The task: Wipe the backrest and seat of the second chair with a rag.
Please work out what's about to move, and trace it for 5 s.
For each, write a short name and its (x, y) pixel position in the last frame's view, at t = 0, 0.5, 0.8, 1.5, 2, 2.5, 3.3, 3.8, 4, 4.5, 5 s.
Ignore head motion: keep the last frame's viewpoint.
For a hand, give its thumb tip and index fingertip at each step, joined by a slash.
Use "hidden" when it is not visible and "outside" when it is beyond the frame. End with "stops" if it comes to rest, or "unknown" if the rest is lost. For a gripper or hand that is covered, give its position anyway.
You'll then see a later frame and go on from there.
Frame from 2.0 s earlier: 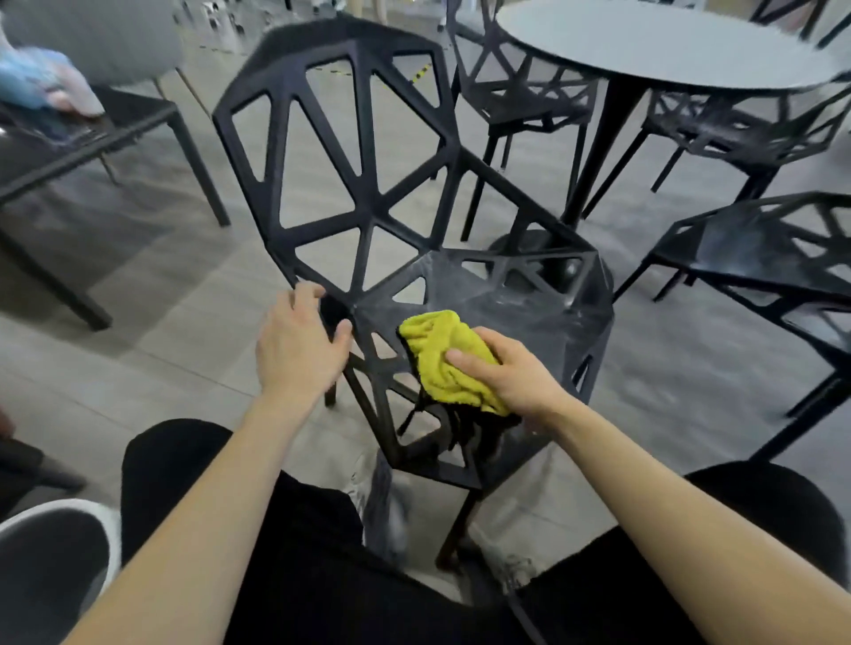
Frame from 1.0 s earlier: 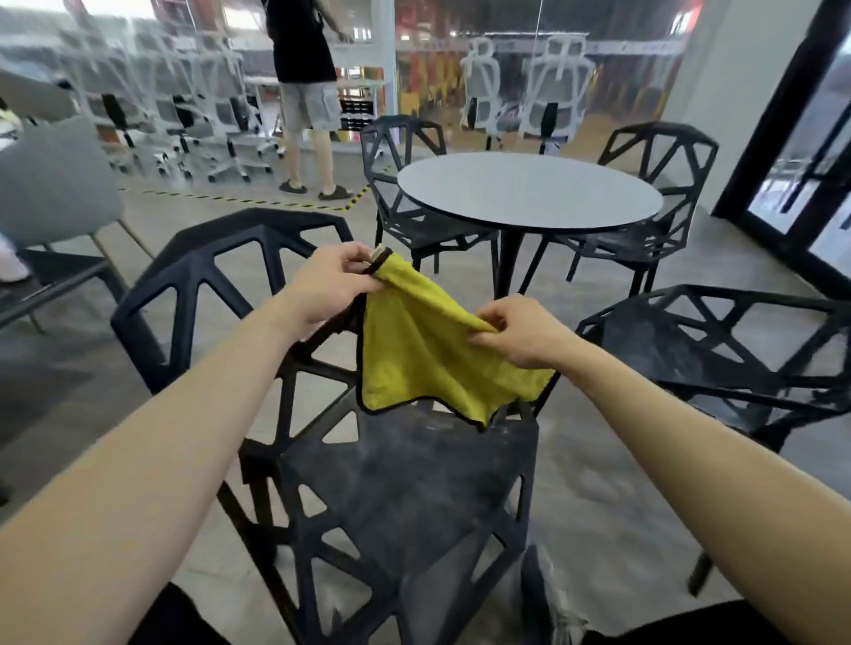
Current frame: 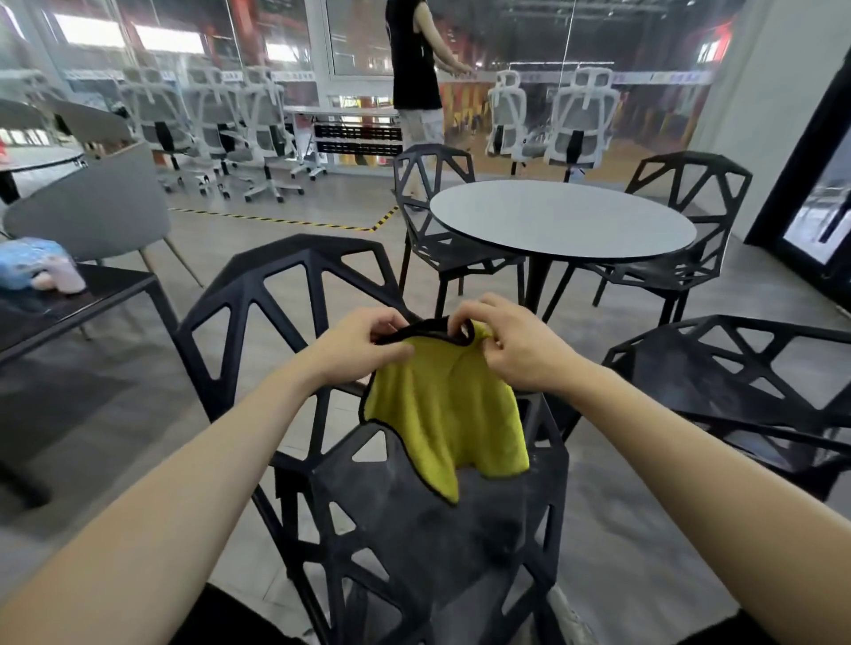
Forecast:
yellow rag with black trim: (445, 403) (422, 404) (428, 397) (426, 382) (401, 458) (433, 395) (429, 345) (435, 352) (441, 355) (449, 360) (501, 389)
left hand: (414, 350)/(412, 341) (410, 367)/(401, 346) (395, 349)/(398, 326) (385, 316)/(383, 315) (365, 430)/(369, 408) (383, 342)/(376, 344) (375, 328)/(372, 355) (375, 330)/(372, 356) (375, 331)/(372, 355) (376, 329)/(373, 354) (378, 325)/(375, 349)
right hand: (493, 347)/(449, 336) (475, 339)/(478, 333) (476, 325)/(478, 322) (503, 310)/(494, 297) (431, 436)/(465, 379) (442, 356)/(464, 358) (424, 338)/(437, 341) (432, 337)/(443, 340) (429, 338)/(443, 339) (436, 342)/(452, 345) (494, 380)/(514, 385)

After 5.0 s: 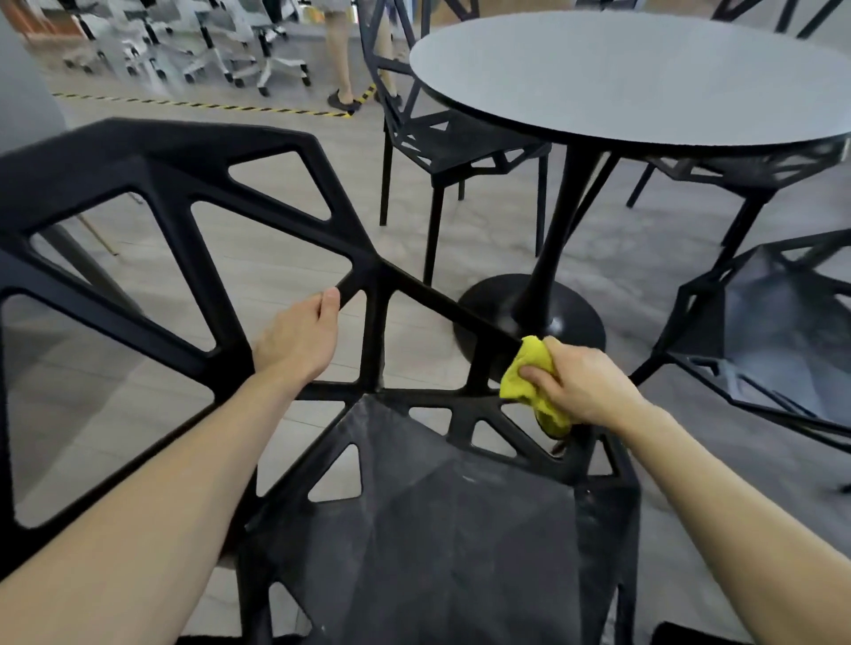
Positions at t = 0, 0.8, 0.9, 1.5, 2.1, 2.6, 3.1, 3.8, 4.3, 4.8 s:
yellow rag with black trim: (532, 379) (594, 454) (605, 477) (592, 474) (625, 457) (461, 418) (481, 345) (474, 373) (458, 393) (371, 385)
left hand: (327, 286)/(330, 321) (458, 350)/(433, 317) (494, 341)/(475, 306) (500, 332)/(480, 330) (511, 328)/(495, 327) (371, 364)/(385, 335) (292, 347)/(297, 324) (303, 360)/(301, 308) (320, 385)/(315, 287) (283, 368)/(318, 294)
right hand: (522, 368)/(551, 371) (592, 449)/(602, 441) (598, 479)/(615, 458) (573, 477)/(620, 440) (648, 452)/(638, 434) (474, 412)/(456, 387) (487, 383)/(483, 319) (506, 411)/(481, 371) (463, 384)/(456, 361) (380, 372)/(373, 342)

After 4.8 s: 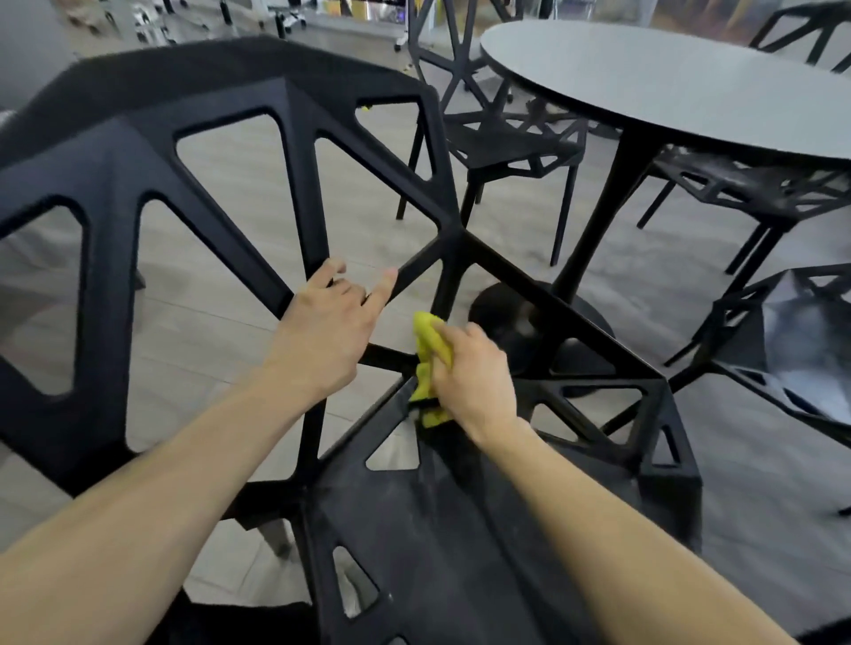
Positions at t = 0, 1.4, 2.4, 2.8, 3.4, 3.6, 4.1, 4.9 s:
yellow rag with black trim: (431, 366) (456, 288) (451, 383) (419, 375) (424, 398) (395, 446) (384, 350) (365, 372)
left hand: (341, 340)/(388, 266) (338, 345)/(386, 272) (344, 334)/(387, 263) (347, 332)/(388, 261) (350, 331)/(387, 258) (348, 331)/(388, 259) (312, 340)/(332, 309) (255, 388)/(251, 382)
right hand: (442, 353)/(435, 322) (457, 289)/(451, 259) (471, 393)/(450, 361) (422, 405)/(407, 368) (433, 388)/(432, 382) (396, 438)/(385, 416) (397, 343)/(399, 309) (391, 374)/(370, 347)

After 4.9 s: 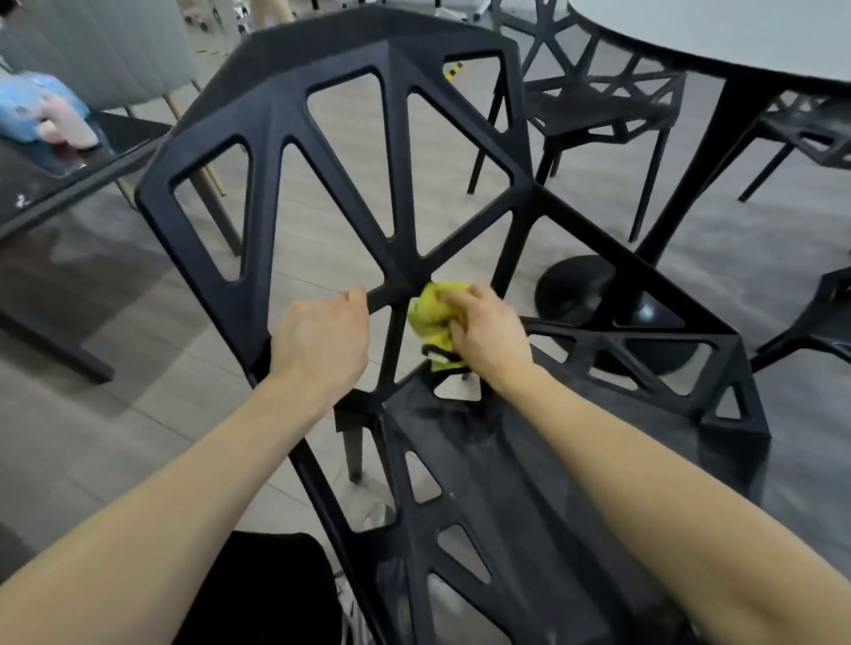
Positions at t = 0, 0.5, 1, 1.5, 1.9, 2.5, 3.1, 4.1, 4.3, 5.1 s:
yellow rag with black trim: (437, 321) (459, 367) (423, 384) (405, 395) (387, 397) (317, 377) (424, 432) (386, 393) (410, 486) (434, 562)
left hand: (348, 322)/(346, 316) (349, 321)/(347, 313) (345, 372)/(338, 349) (318, 372)/(343, 338) (264, 363)/(278, 350) (260, 355)/(272, 341) (277, 356)/(243, 325) (282, 376)/(250, 338) (284, 379)/(253, 340) (280, 376)/(246, 338)
right hand: (461, 323)/(444, 299) (483, 373)/(467, 347) (448, 399)/(438, 382) (418, 388)/(416, 376) (387, 386)/(371, 365) (326, 386)/(299, 357) (441, 431)/(412, 403) (396, 391)/(406, 370) (414, 485)/(426, 450) (423, 556)/(415, 520)

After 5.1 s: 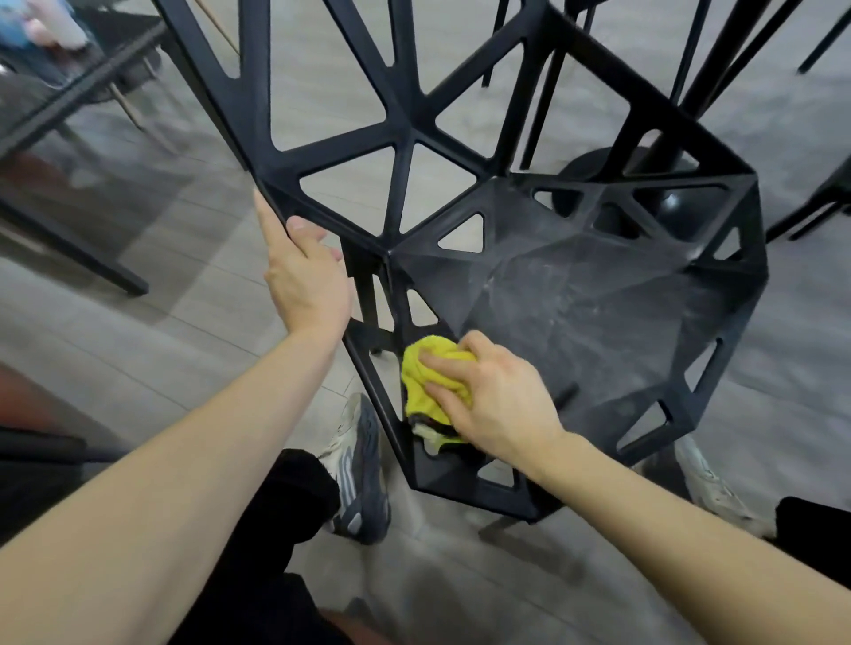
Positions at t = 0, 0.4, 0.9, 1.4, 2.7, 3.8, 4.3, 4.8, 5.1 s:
yellow rag with black trim: (435, 386) (418, 372) (427, 300) (410, 313) (529, 411) (511, 468) (587, 428) (548, 388) (485, 413)
left hand: (284, 223)/(249, 192) (285, 222)/(253, 191) (282, 222)/(251, 187) (284, 224)/(251, 192) (322, 269)/(330, 265) (432, 334)/(421, 307) (440, 353)/(411, 386) (438, 356)/(412, 397) (448, 350)/(406, 369)
right hand: (424, 379)/(417, 355) (410, 344)/(398, 316) (423, 285)/(414, 270) (411, 294)/(406, 284) (538, 387)/(520, 369) (515, 494)/(507, 450) (611, 437)/(596, 394) (557, 370)/(564, 359) (484, 428)/(485, 391)

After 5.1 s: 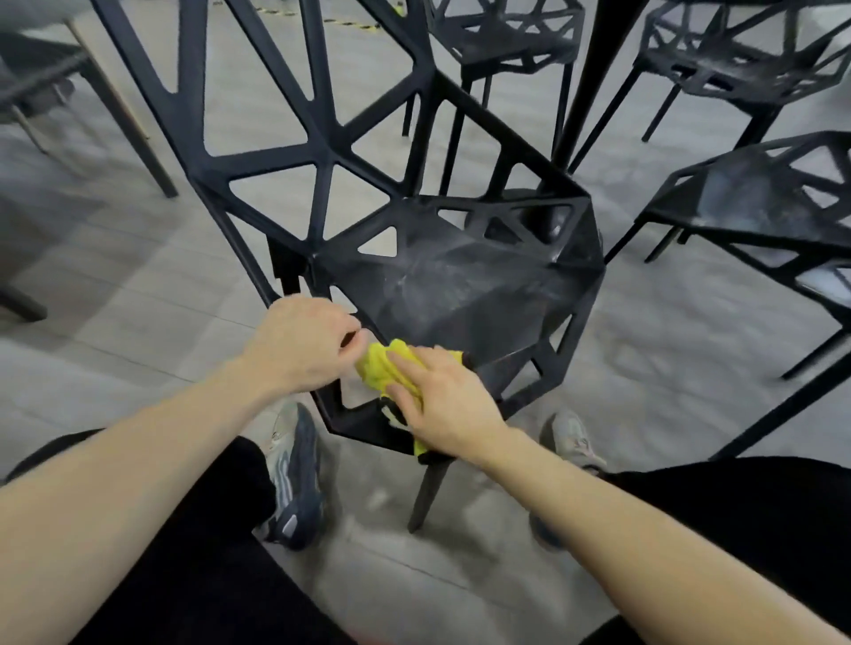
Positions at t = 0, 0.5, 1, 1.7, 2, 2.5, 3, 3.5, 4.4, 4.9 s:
yellow rag with black trim: (396, 379) (460, 284) (440, 342) (408, 338) (418, 340) (438, 297) (402, 365) (397, 307) (416, 313) (438, 327)
left hand: (362, 324)/(325, 344) (327, 310)/(309, 320) (332, 313)/(305, 323) (329, 312)/(314, 318) (326, 312)/(312, 319) (327, 313)/(307, 320) (309, 302)/(287, 305) (312, 308)/(299, 306) (303, 212)/(248, 152) (301, 203)/(249, 165)
right hand: (394, 388)/(396, 363) (459, 310)/(480, 281) (399, 342)/(400, 316) (384, 298)/(393, 298) (413, 317)/(435, 309) (453, 247)/(462, 219) (389, 372)/(370, 334) (366, 315)/(369, 273) (387, 321)/(379, 285) (412, 334)/(400, 299)

